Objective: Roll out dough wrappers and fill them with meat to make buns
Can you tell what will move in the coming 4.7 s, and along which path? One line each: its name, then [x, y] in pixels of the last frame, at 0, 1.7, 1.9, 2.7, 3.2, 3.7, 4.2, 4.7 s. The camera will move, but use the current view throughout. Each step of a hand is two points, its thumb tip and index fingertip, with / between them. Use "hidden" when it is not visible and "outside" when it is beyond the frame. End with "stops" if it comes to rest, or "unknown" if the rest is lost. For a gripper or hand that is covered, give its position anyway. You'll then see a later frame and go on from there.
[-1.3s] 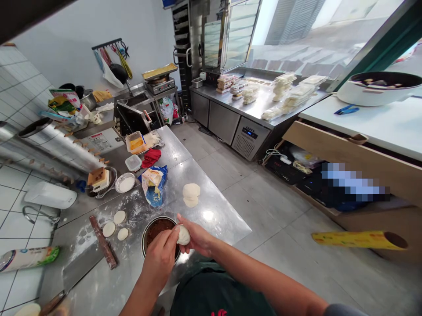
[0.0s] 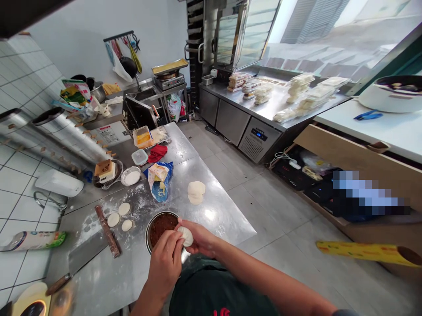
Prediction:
round white stuffed bun: [186, 236] [126, 239] stops
round dough wrapper: [196, 189] [185, 189] [183, 189] [184, 208] [181, 223] [190, 227] [188, 230] [180, 237]
flat filling spatula: hidden [158, 251] [158, 251] [155, 237] [160, 235] [157, 241] [151, 226] hidden
right hand: [179, 218]/[177, 233] [187, 185]/[190, 182] [185, 184]/[187, 181] [195, 195]/[180, 199] [182, 208]/[181, 213] [193, 209]/[181, 214] [195, 218]/[184, 219] [183, 228]/[178, 233]

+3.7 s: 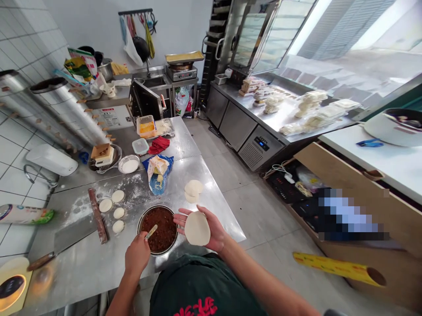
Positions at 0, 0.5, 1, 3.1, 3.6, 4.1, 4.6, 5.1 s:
round dough wrapper: [197, 228] [193, 231] [180, 235] [186, 237] [190, 230] [186, 233] [185, 236] [186, 237]
flat filling spatula: [151, 233] [147, 217] hidden [148, 237] [155, 224] [160, 231] [164, 238] [163, 240]
left hand: [146, 239]/[149, 235] [144, 226]/[146, 221] [151, 221]/[153, 215] [153, 246]/[154, 248] [150, 230]/[154, 226] [162, 240]/[165, 236] [161, 241]/[167, 239] [162, 242]/[166, 240]
right hand: [199, 209]/[185, 212] [198, 217]/[185, 217] [181, 225]/[175, 229] [188, 226]/[181, 227] [194, 223]/[186, 222] [188, 222]/[183, 224] stops

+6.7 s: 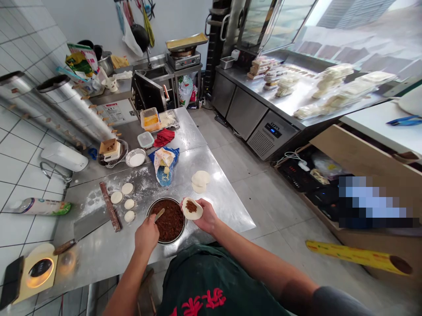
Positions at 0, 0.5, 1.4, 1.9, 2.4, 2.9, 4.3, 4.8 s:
round dough wrapper: [192, 209] [193, 225] [194, 217] [179, 206] [189, 209] [193, 219] [176, 208] [178, 206]
flat filling spatula: [159, 215] [163, 217] [169, 222] [170, 217] [161, 216] hidden [171, 212] [173, 211]
left hand: [153, 224]/[156, 215] [171, 225]/[174, 217] [167, 223]/[169, 219] [167, 227]/[173, 214] [154, 224]/[158, 216] [168, 231]/[173, 228] [164, 227]/[171, 213] [168, 224]/[174, 211]
right hand: [195, 202]/[186, 199] [195, 215]/[188, 215] [197, 207]/[190, 208] [183, 195]/[176, 195] [190, 202]/[183, 200] [195, 212]/[189, 210] [180, 196]/[173, 196] [183, 195]/[176, 194]

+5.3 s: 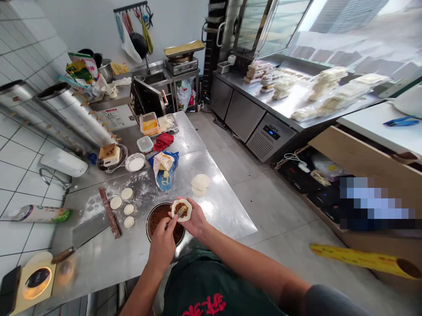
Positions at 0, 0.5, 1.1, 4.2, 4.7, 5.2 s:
round dough wrapper: [182, 211] [194, 216] [196, 214] hidden hidden [197, 170]
flat filling spatula: [177, 215] [174, 230] [174, 235] hidden hidden hidden
left hand: [168, 228]/[175, 215] [169, 231]/[174, 228] [168, 237]/[174, 235] unknown
right hand: [187, 197]/[178, 198] [195, 206]/[189, 205] [199, 205]/[194, 205] unknown

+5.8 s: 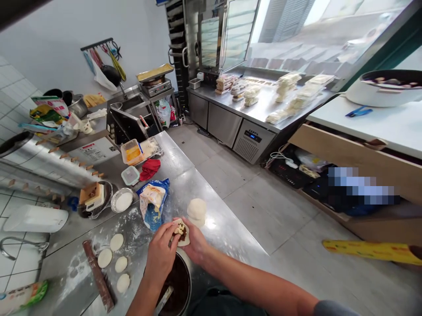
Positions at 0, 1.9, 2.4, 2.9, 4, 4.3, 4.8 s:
round dough wrapper: [181, 233] [182, 221] [178, 224] [189, 264] outside outside outside
left hand: [176, 234]/[179, 224] [153, 210]/[155, 208] [167, 222]/[169, 220] [175, 254]/[178, 250] outside outside outside
right hand: [181, 218]/[176, 221] [183, 210]/[180, 211] [177, 214]/[175, 214] [185, 256]/[179, 243] outside outside outside

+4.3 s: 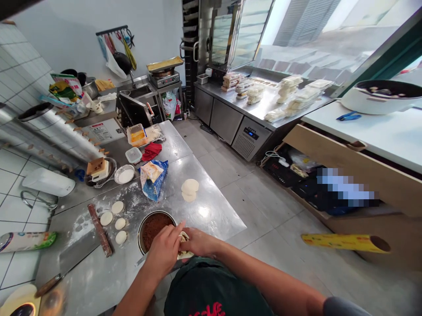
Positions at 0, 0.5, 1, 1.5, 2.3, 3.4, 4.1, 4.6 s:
round dough wrapper: [184, 244] [183, 238] [185, 242] [184, 233] [184, 232] [184, 225] stops
left hand: [179, 235]/[185, 233] [174, 230]/[178, 230] [179, 234]/[183, 235] [175, 227]/[179, 224] [179, 227]/[184, 229] [180, 223]/[186, 218] stops
right hand: [178, 250]/[179, 246] [178, 236]/[176, 230] [181, 242]/[178, 238] [181, 235]/[175, 227] [181, 233]/[180, 232] [181, 228]/[180, 226] [180, 223]/[177, 222] [181, 229]/[180, 228]

